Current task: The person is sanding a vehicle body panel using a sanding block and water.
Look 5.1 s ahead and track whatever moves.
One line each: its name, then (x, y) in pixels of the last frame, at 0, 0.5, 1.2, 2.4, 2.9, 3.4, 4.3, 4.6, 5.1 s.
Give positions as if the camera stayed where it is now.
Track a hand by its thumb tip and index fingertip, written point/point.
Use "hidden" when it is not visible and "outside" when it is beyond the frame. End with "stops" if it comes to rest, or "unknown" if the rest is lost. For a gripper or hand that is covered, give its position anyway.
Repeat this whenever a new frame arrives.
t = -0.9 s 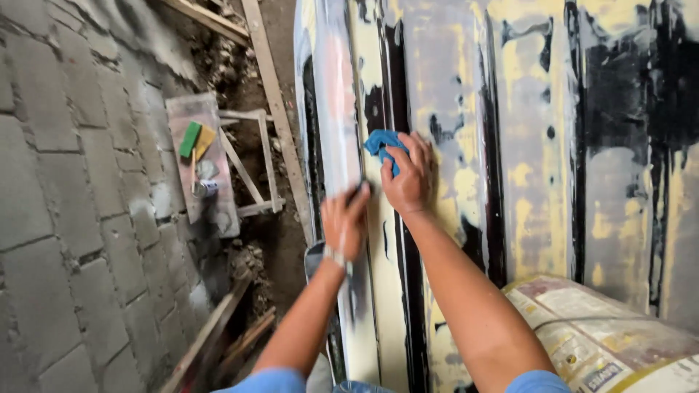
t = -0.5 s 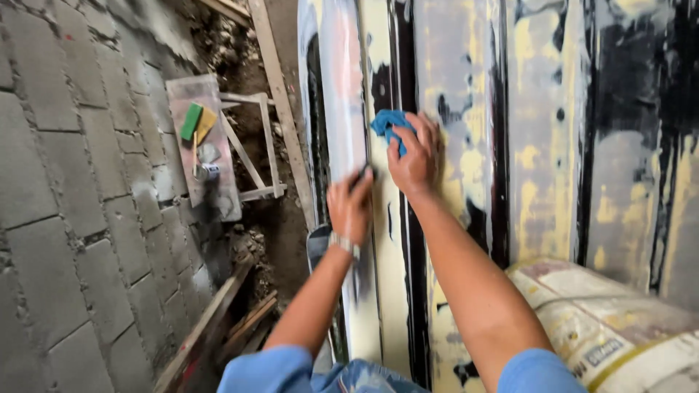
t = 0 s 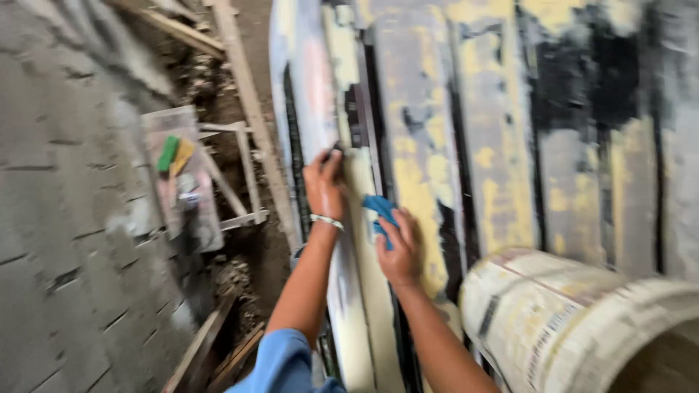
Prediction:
small dark sanding block: (332, 154) (346, 206) (362, 254) (349, 260) (330, 232) (331, 213) (342, 251) (330, 220) (341, 244)
left hand: (335, 175)/(336, 152) (345, 220)/(349, 202) (355, 263)/(360, 246) (348, 273)/(352, 260) (332, 240)/(330, 234) (331, 227)/(328, 220) (338, 253)/(337, 248) (330, 232)/(328, 223) (341, 252)/(340, 245)
right hand: (379, 227)/(379, 214) (381, 234)/(396, 209) (381, 231)/(393, 222) (379, 226)/(390, 216) stops

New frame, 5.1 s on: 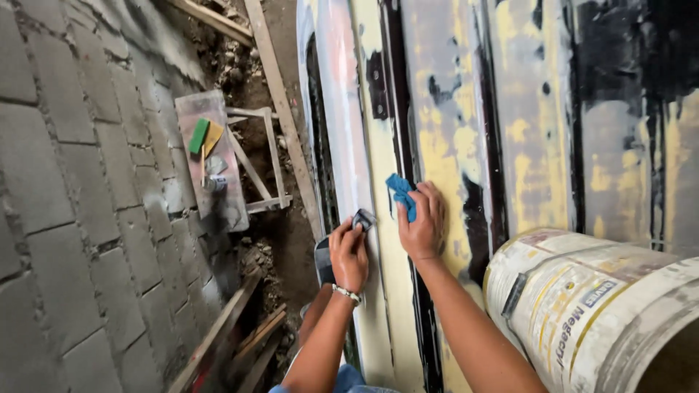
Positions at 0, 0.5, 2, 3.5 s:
small dark sanding block: (362, 221) (358, 185) (371, 202) (368, 160)
blue cloth: (401, 193) (401, 194) (401, 197) (371, 210)
left hand: (361, 228)/(360, 221) (356, 200)/(355, 191) (364, 211)/(369, 195) (376, 163)/(359, 148)
right hand: (400, 203)/(411, 192) (399, 203)/(410, 192) (398, 205)/(410, 194) (361, 198)/(360, 198)

